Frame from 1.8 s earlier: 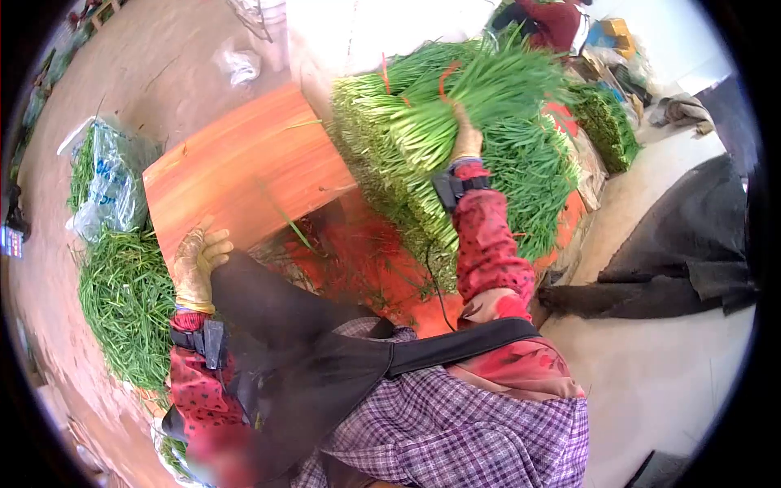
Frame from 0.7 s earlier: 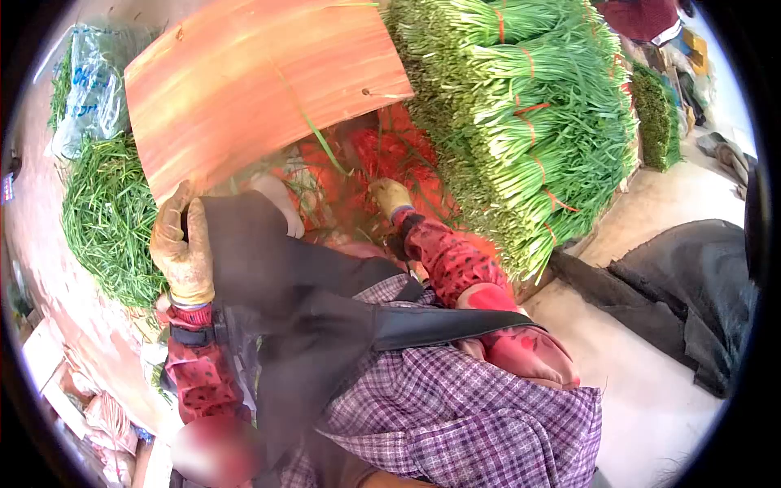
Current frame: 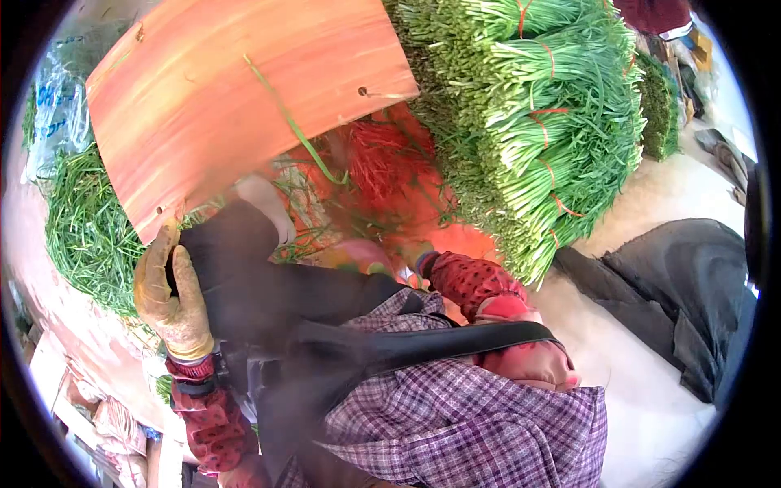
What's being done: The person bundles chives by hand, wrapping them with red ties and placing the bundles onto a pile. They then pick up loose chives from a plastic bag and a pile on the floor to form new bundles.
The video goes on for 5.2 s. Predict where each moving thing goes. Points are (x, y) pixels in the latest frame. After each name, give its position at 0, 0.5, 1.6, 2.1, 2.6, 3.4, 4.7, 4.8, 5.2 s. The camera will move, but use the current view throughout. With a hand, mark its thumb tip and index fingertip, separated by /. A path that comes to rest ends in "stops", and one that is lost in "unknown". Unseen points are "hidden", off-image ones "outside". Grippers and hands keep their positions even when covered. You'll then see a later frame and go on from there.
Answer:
white translucent plastic bag of chives: (161, 384) (161, 384) (161, 384) (161, 384) (161, 384) (209, 405) (235, 380) stops
left hand: (173, 251)/(166, 229) (167, 249)/(160, 225) (132, 292)/(123, 277) (221, 388)/(206, 376) (206, 437)/(196, 439) (195, 429)/(193, 427) (179, 406)/(182, 413) (183, 404)/(181, 415) (182, 404)/(176, 408)
right hand: (388, 242)/(395, 236) (378, 175)/(379, 178) (219, 101)/(209, 94) (186, 173)/(171, 158) (145, 335)/(153, 323) (101, 311)/(107, 303) (169, 409)/(161, 394) (171, 411)/(164, 395) (159, 388)/(157, 374)

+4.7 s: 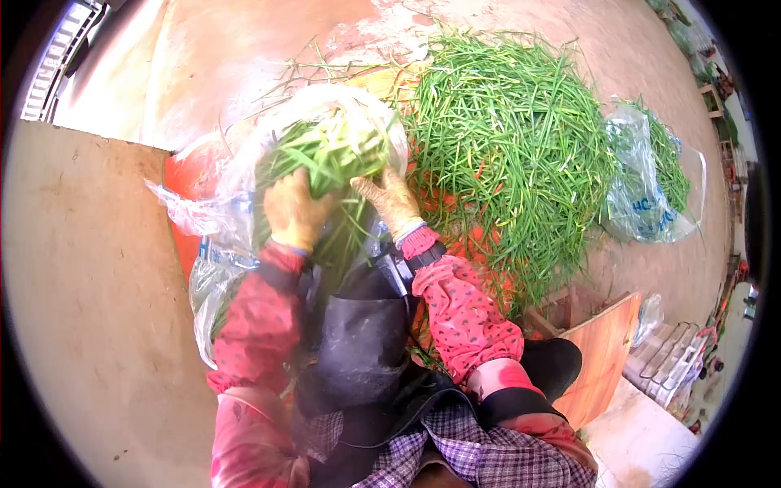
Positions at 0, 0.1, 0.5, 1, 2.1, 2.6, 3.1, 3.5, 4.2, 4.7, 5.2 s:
large bunch of loose chives: (323, 159) (331, 165) (341, 186) (361, 209) (369, 267) (558, 210) (442, 371) (420, 325) hidden hidden hidden
small handful of loose chives: hidden hidden hidden hidden hidden hidden hidden hidden (528, 288) (308, 274) (351, 297)
left hand: (333, 192)/(307, 178) (338, 210)/(315, 185) (359, 232)/(347, 201) (372, 203)/(364, 180) (351, 223)/(360, 220) (338, 241)/(357, 232) (380, 361)/(480, 338) (382, 363)/(429, 341) unknown
right hand: (353, 181)/(367, 156) (355, 194)/(366, 167) (389, 173)/(393, 164) (396, 199)/(401, 168) (414, 255)/(428, 224) unknown

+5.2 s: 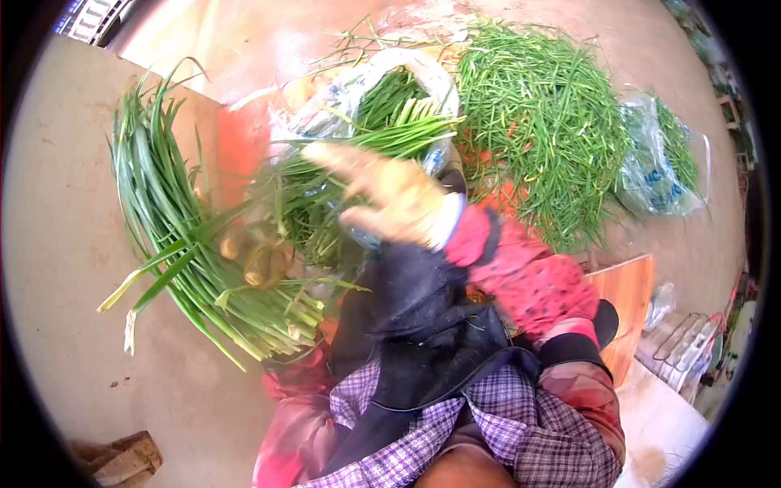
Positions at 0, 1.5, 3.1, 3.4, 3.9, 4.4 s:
large bunch of loose chives: hidden (317, 177) (550, 203) (551, 228) (543, 287) (462, 235)
right hand: (350, 211)/(315, 152) (405, 306)/(393, 180) (537, 213)/(538, 201) (531, 229)/(535, 221) (519, 360)/(533, 340) (524, 265)/(496, 254)

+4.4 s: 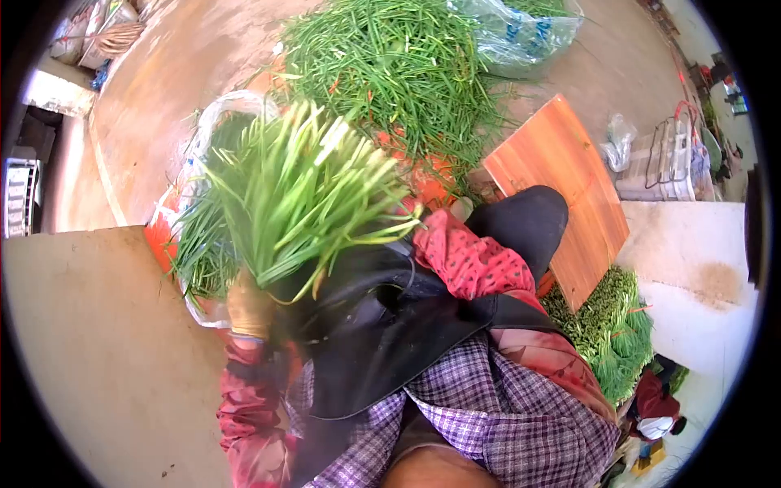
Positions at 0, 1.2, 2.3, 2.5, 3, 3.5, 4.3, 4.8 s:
large bunch of loose chives: (299, 201) (288, 219) (302, 224) (309, 236) (332, 248) (323, 239) (279, 228) (285, 224)
left hand: (276, 279)/(254, 252) (273, 284)/(250, 265) (288, 300)/(275, 275) (284, 306)/(275, 276) (283, 280)/(304, 245) (258, 284)/(257, 246) (264, 304)/(266, 280) (268, 296)/(267, 280)
right hand: (369, 187)/(348, 197) (424, 148)/(414, 153) (377, 139)/(375, 142) (353, 170)/(351, 171) (270, 146)/(258, 133) (379, 205)/(372, 203) (376, 181)/(367, 184) (350, 200)/(350, 197)

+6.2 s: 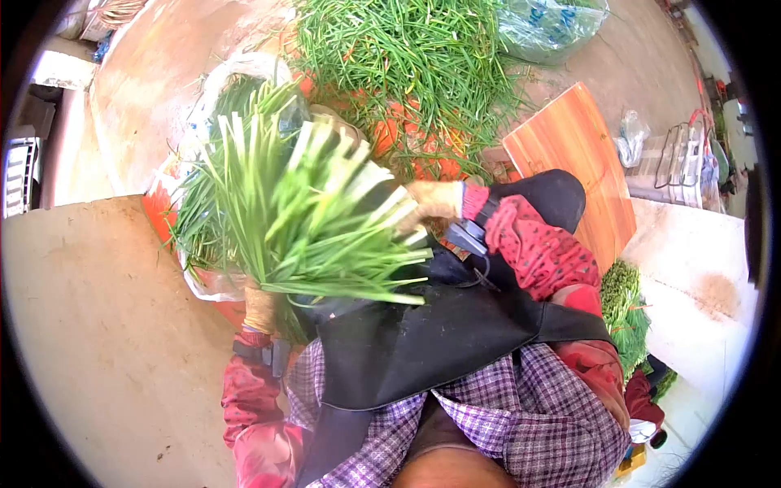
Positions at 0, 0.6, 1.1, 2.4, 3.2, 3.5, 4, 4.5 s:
large bunch of loose chives: (305, 220) (306, 210) (324, 213) (326, 203) (300, 196) stops
right hand: (400, 225)/(385, 220) (378, 186)/(382, 189) (375, 165)/(361, 158) (398, 193)/(379, 187) (383, 193)/(376, 188) (447, 173)/(442, 176) (337, 229)/(347, 224) (316, 318)/(327, 311)

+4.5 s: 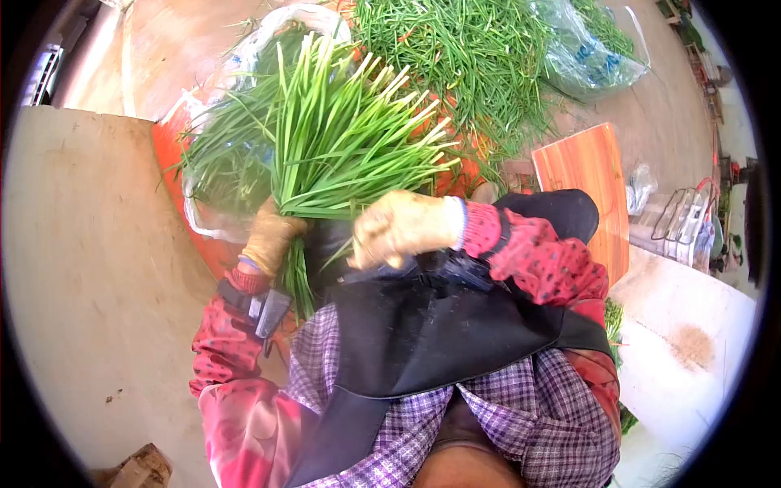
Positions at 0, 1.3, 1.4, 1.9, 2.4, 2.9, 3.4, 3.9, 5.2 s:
large bunch of loose chives: (342, 146) (412, 38) (437, 26) (363, 157) (360, 177) (374, 168) stops
left hand: (307, 223)/(304, 194) (341, 52)/(356, 15) (338, 53)/(378, 12) (296, 211)/(325, 179) (297, 243)/(323, 219) (305, 243)/(333, 221) stops
right hand: (360, 265)/(368, 262) (432, 134)/(418, 164) (428, 109)/(402, 129) (507, 100)/(482, 103) (403, 107)/(402, 112) (446, 95)/(442, 102) (476, 64)/(470, 66) (461, 96)/(462, 104) (396, 123)/(395, 122)

